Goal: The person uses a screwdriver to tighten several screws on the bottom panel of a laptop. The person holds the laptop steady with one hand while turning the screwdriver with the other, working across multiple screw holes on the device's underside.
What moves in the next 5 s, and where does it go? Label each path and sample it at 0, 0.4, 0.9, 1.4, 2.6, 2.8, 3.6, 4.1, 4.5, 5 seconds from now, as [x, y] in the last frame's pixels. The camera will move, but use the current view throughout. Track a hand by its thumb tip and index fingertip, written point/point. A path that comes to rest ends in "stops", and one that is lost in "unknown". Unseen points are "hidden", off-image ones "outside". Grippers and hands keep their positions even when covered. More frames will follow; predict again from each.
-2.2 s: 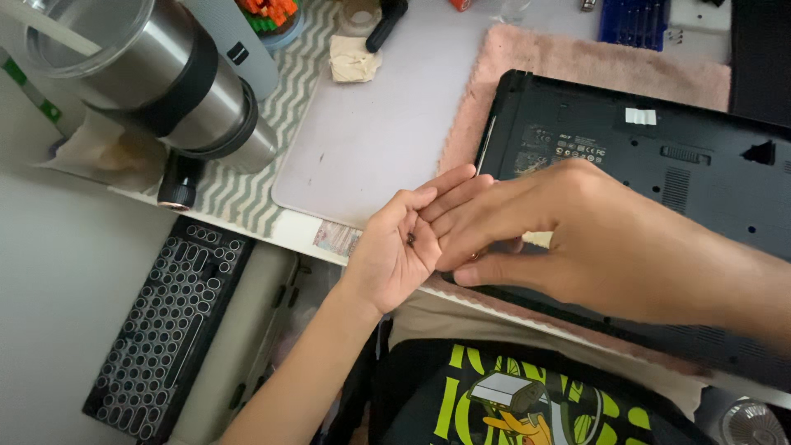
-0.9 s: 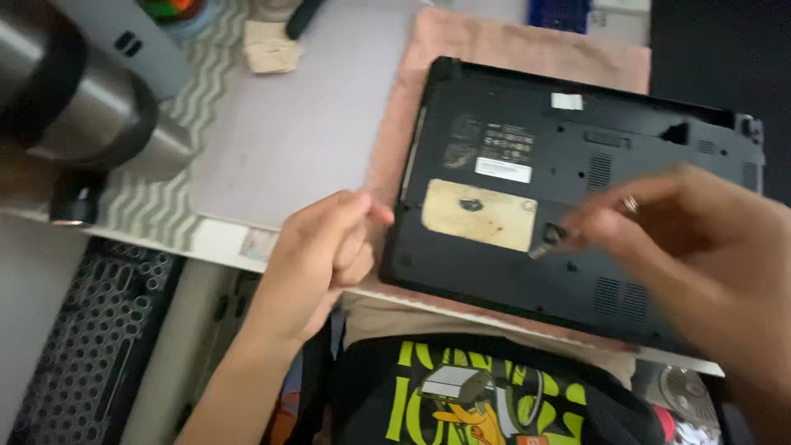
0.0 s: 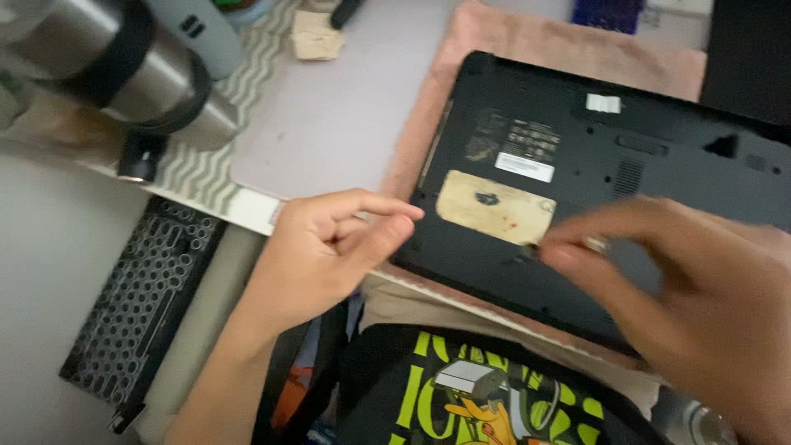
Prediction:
small silver screwdriver: [562, 251] [398, 253] [425, 230] [538, 216] [725, 219] [739, 227] [778, 269] [758, 253] [739, 249] [683, 216]
small dark round magnet: [528, 252] [390, 250] [414, 226] [532, 197] [723, 205] [739, 210] [768, 254] [750, 239] [731, 235] [651, 222]
left hand: [403, 224]/[419, 223] [385, 261]/[390, 249] [339, 201]/[379, 212] [478, 172]/[514, 191] outside outside outside outside outside [672, 239]/[680, 209]
right hand: [549, 258]/[546, 227] [375, 233]/[392, 240] [428, 209]/[429, 219] [551, 167]/[541, 194] [781, 173]/[759, 185] outside/[783, 192] outside outside outside/[777, 219] [689, 205]/[689, 216]

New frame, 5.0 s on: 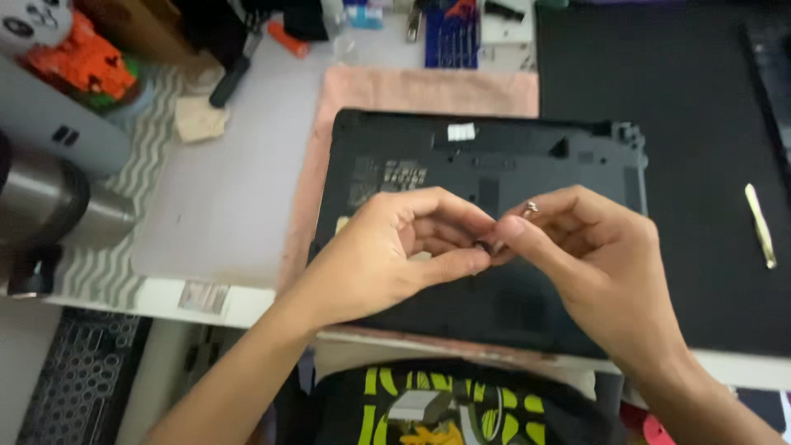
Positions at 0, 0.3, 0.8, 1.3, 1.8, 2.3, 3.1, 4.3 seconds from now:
small silver screwdriver: [507, 235] [482, 271] [473, 321] [457, 340] [465, 330] [455, 332] hidden [453, 344]
small dark round magnet: [481, 247] [443, 289] [417, 283] [392, 276] [428, 327] [435, 329] hidden hidden
left hand: [486, 263]/[497, 232] [446, 304]/[457, 275] [398, 259]/[408, 238] [399, 293]/[394, 272] [441, 347]/[449, 293] [443, 344]/[452, 306] [442, 347]/[424, 316] [441, 343]/[438, 314]
right hand: [507, 226]/[513, 234] [476, 275]/[491, 255] [470, 318]/[479, 314] [440, 350]/[467, 342] [443, 340]/[503, 351] [456, 344]/[461, 351] [440, 351]/[454, 353] [433, 364]/[423, 349]

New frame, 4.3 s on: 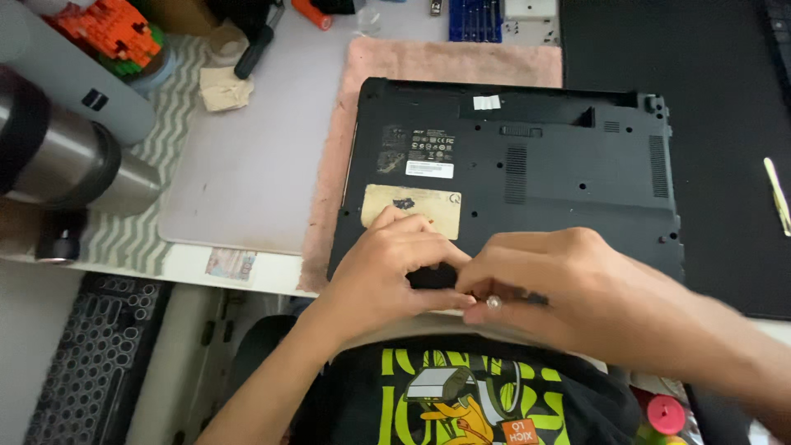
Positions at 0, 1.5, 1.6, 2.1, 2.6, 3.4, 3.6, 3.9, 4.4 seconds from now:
small silver screwdriver: [487, 300] [486, 284] [485, 283] [481, 293] [483, 277] [564, 243] [564, 244] [543, 266] [489, 279]
left hand: [472, 303]/[467, 277] [471, 308]/[475, 275] [470, 308]/[472, 276] [467, 304]/[472, 274] [466, 313]/[467, 273] [479, 312]/[490, 276] [476, 309]/[482, 281] [461, 298]/[467, 263] [457, 309]/[465, 269]
right hand: [468, 319]/[456, 307] [501, 288]/[472, 290] [489, 291]/[466, 281] [475, 298]/[463, 291] [492, 280]/[462, 254] [569, 244]/[581, 201] [571, 245]/[583, 202] [541, 268]/[557, 231] [482, 283]/[487, 256]

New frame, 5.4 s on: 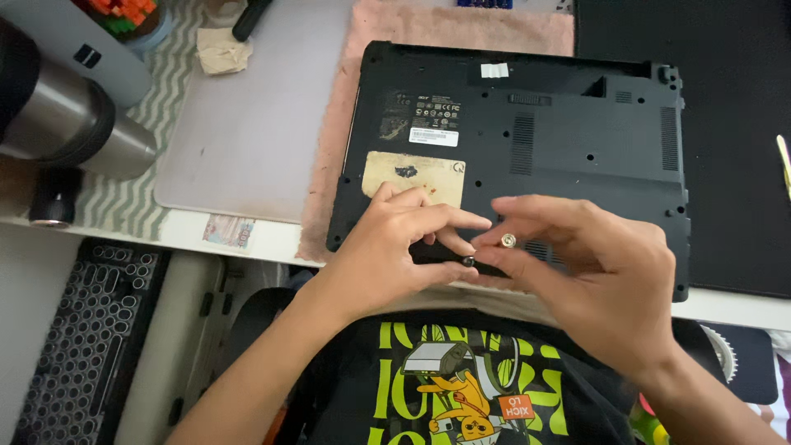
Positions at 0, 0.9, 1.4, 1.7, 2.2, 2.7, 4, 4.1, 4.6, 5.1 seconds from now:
small silver screwdriver: [497, 246] [486, 247] hidden hidden hidden hidden hidden hidden [500, 237] [557, 211]
small dark round magnet: [468, 261] [469, 259] [469, 259] [468, 259] [455, 252] [467, 262] [467, 261] [469, 260] stops
left hand: [475, 276]/[488, 226] [477, 275]/[482, 230] [464, 269]/[483, 233] [478, 279]/[480, 237] [464, 268]/[473, 229] [474, 276]/[479, 238] [476, 280]/[472, 249] [477, 279]/[482, 240] [477, 276]/[476, 244] [480, 272]/[486, 234]
right hand: [486, 249]/[502, 201] [492, 256]/[481, 235] [461, 265]/[484, 248] [490, 266]/[471, 248] [487, 260]/[464, 242] [475, 260]/[469, 244] [491, 241]/[466, 219] [497, 242]/[479, 202] [508, 237]/[487, 194] [559, 214]/[553, 166]

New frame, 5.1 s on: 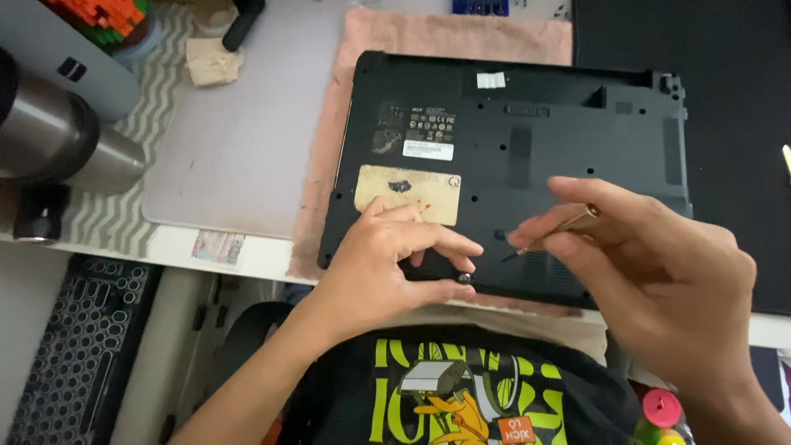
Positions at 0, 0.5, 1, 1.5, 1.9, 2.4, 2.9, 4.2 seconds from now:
small silver screwdriver: [551, 234] [537, 190] [558, 140] [610, 164] [666, 117] [676, 97] stops
small dark round magnet: [465, 278] [421, 206] [426, 189] [431, 174] [430, 149] hidden hidden hidden
left hand: [473, 294]/[479, 254] [426, 218]/[431, 194] [430, 176]/[437, 173] [439, 187]/[422, 177] [433, 150]/[417, 162] outside outside outside
right hand: [554, 237]/[547, 187] [533, 193]/[553, 181] [548, 148]/[564, 126] [578, 163]/[569, 172] [711, 78]/[704, 69] [691, 70]/[701, 84] [665, 76]/[687, 89] [665, 72]/[686, 89]

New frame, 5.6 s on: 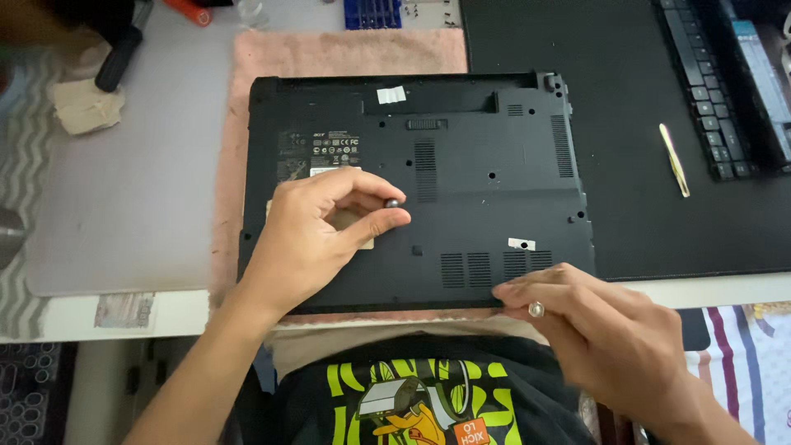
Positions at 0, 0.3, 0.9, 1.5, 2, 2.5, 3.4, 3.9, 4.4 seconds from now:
small silver screwdriver: [524, 307] [512, 290] hidden hidden [530, 292] [579, 296] [649, 251] [659, 282] [655, 293]
small dark round magnet: [392, 204] [395, 203] [483, 283] [493, 298] [502, 296] [502, 299] [485, 231] [576, 285] [600, 290]
left hand: [404, 222]/[398, 207] [403, 216]/[404, 205] [489, 293]/[490, 274] [511, 313]/[494, 287] [512, 302]/[504, 285] [520, 311]/[508, 291] [493, 243]/[510, 208] [577, 302]/[595, 266] [604, 301]/[607, 280]
right hand: [521, 303]/[515, 309] [531, 299]/[529, 264] [535, 283]/[524, 266] [527, 295]/[541, 271] [514, 309]/[536, 283] [553, 286]/[589, 263] [627, 242]/[661, 244] [646, 273]/[681, 276] [631, 289]/[671, 293]

